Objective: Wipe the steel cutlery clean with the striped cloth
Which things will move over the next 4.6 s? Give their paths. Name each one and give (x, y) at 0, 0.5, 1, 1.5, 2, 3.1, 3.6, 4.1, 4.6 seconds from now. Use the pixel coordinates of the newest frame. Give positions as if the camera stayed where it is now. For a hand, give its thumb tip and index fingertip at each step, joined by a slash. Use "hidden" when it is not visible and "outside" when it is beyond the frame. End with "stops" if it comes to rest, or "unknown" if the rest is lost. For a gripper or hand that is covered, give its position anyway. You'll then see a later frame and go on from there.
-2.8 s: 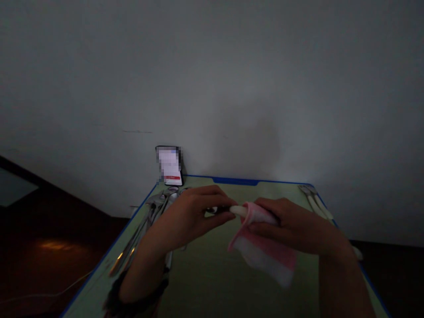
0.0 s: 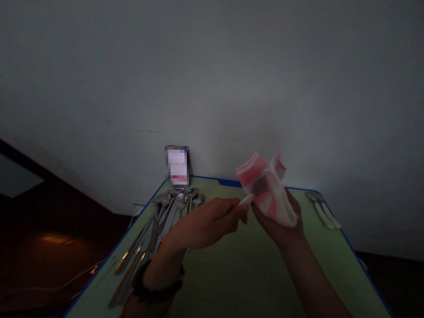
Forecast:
pink and white striped cloth: (268, 187) (263, 179) (263, 206) (272, 195) (264, 196) (258, 217) (265, 208) (279, 203) (284, 198)
white-handled fork: (247, 200) (243, 202) (234, 209) (234, 202) (235, 205) (228, 217) (228, 212) (238, 206) (244, 207)
left hand: (248, 207)/(248, 227) (245, 206)/(245, 226) (240, 213)/(234, 223) (229, 209)/(222, 220) (234, 212)/(227, 218) (232, 222)/(224, 230) (229, 217)/(225, 224) (232, 216)/(236, 212) (238, 216)/(241, 213)
right hand: (272, 185)/(250, 177) (269, 179)/(255, 174) (260, 208)/(250, 194) (272, 198)/(261, 185) (257, 201)/(254, 183) (253, 218)/(244, 206) (259, 213)/(252, 192) (272, 216)/(270, 217) (279, 208)/(274, 206)

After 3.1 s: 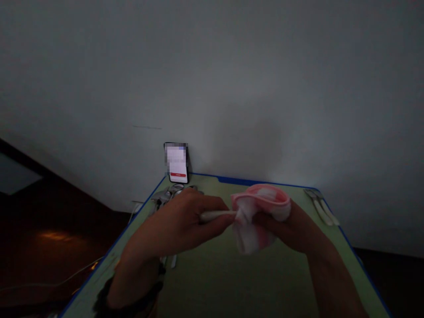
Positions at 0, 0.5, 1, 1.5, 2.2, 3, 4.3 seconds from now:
pink and white striped cloth: (258, 215) (266, 206) (280, 201) (285, 196) (280, 195) (268, 191) (229, 230)
white-handled fork: (229, 215) (228, 210) (238, 204) (244, 204) (244, 208) (232, 184) (227, 192)
left hand: (233, 220)/(224, 228) (229, 215)/(225, 222) (232, 214)/(236, 210) (239, 214)/(241, 211) (246, 218)/(243, 219) (238, 195)/(235, 184) (236, 187)/(232, 185)
right hand: (254, 216)/(244, 203) (259, 210)/(252, 190) (273, 214)/(271, 215) (281, 205)/(275, 203) (277, 206)/(275, 204) (279, 188)/(274, 181) (244, 195)/(228, 201)

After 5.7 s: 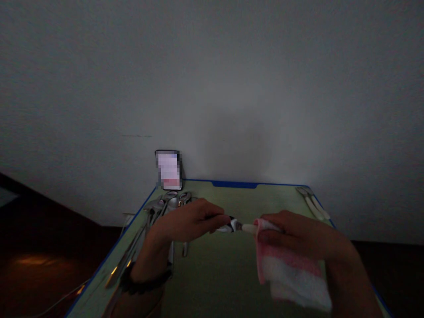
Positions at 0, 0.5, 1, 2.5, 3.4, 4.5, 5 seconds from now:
pink and white striped cloth: (290, 269) (271, 261) (266, 248) (267, 239) (259, 229) (260, 243) (275, 240)
white-handled fork: (245, 228) (242, 221) (241, 218) (245, 212) (245, 212) (242, 216) (247, 212)
left hand: (230, 220)/(217, 234) (230, 210)/(223, 223) (247, 214)/(239, 229) (234, 207)/(235, 216) (235, 209)/(234, 218) (234, 215)/(235, 222) (231, 212)/(229, 221)
right hand: (262, 238)/(264, 244) (249, 232)/(254, 236) (245, 221)/(242, 230) (256, 206)/(252, 221) (254, 220)/(249, 222) (246, 224)/(247, 228) (260, 218)/(261, 222)

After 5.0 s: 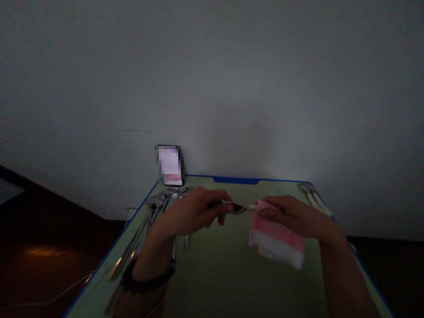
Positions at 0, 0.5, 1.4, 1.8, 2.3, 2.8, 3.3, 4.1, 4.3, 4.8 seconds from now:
pink and white striped cloth: (276, 237) (275, 248) (284, 244) (257, 233) (253, 225) (269, 223) stops
white-handled fork: (248, 208) (249, 213) (247, 208) (228, 182) (275, 193) (297, 205) (302, 205) (305, 201) stops
left hand: (232, 208)/(230, 217) (237, 210)/(240, 217) (225, 207)/(227, 210) (207, 188)/(209, 194) (252, 193)/(253, 190) (271, 214)/(270, 215) (271, 215)/(272, 216) stops
right hand: (261, 214)/(263, 219) (255, 219)/(262, 227) (268, 211)/(265, 222) (259, 205)/(256, 199) (285, 206)/(284, 198) (308, 218)/(306, 206) (314, 218)/(310, 208) (314, 215)/(312, 205) (315, 214)/(313, 205) (312, 211)/(313, 199)

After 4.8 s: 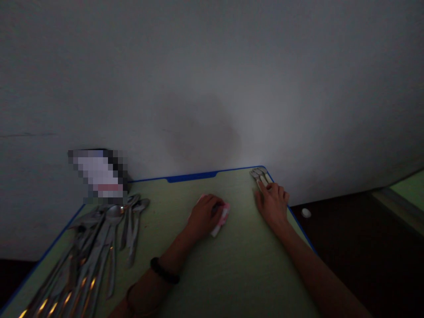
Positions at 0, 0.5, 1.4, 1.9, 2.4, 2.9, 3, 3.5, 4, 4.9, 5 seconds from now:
pink and white striped cloth: (219, 216) (190, 216) (168, 216) (168, 219) (171, 217) (204, 190) (203, 195) (193, 198) (194, 200) (187, 215) (188, 215)
round steel spoon: (136, 229) (136, 229) (136, 229) (136, 229) (135, 225) (185, 224) (182, 224) (174, 223) (180, 224) (187, 237) (187, 237)
left hand: (222, 207)/(225, 207) (170, 212)/(174, 213) (139, 233)/(137, 215) (138, 233)/(136, 228) (138, 230)/(139, 230) (185, 228)/(190, 232) (181, 227)/(187, 226) (172, 228)/(180, 227) (182, 226)/(190, 227) (194, 237)/(199, 241) (195, 238)/(199, 242)
right hand: (259, 193)/(260, 183) (203, 222)/(200, 205) (183, 219)/(183, 206) (182, 221)/(181, 208) (189, 221)/(188, 213) (222, 189)/(216, 184) (219, 189)/(214, 185) (202, 203)/(199, 201) (212, 200)/(209, 197) (197, 211)/(192, 209) (197, 210)/(193, 209)

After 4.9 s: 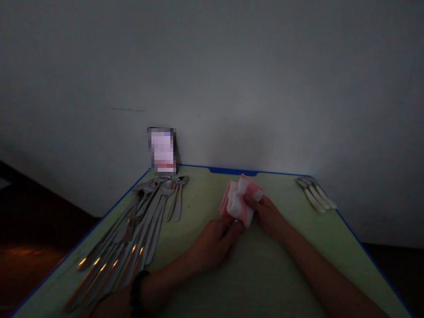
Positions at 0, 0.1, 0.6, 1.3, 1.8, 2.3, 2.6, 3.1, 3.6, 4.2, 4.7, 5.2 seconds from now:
pink and white striped cloth: (240, 200) (240, 200) (241, 202) (254, 188) (248, 193) (249, 194) (248, 192) (253, 190) (251, 191) (251, 192) (255, 191) (247, 197)
left hand: (242, 226)/(243, 234) (243, 227)/(244, 235) (242, 230)/(244, 238) (239, 227)/(242, 237) (238, 224)/(237, 241) (237, 225)/(233, 243) (234, 221)/(238, 233) (237, 223)/(228, 248) (236, 222)/(230, 244) (237, 224)/(230, 246) (239, 225)/(230, 247) (237, 222)/(232, 244)
right hand: (247, 199)/(239, 197) (247, 199)/(240, 197) (247, 200)/(242, 194) (259, 187)/(257, 185) (253, 191)/(250, 190) (253, 196)/(253, 190) (253, 191)/(252, 186) (255, 191)/(256, 184) (254, 191)/(251, 186) (255, 190)/(253, 185) (266, 184)/(260, 176) (255, 191)/(247, 194)

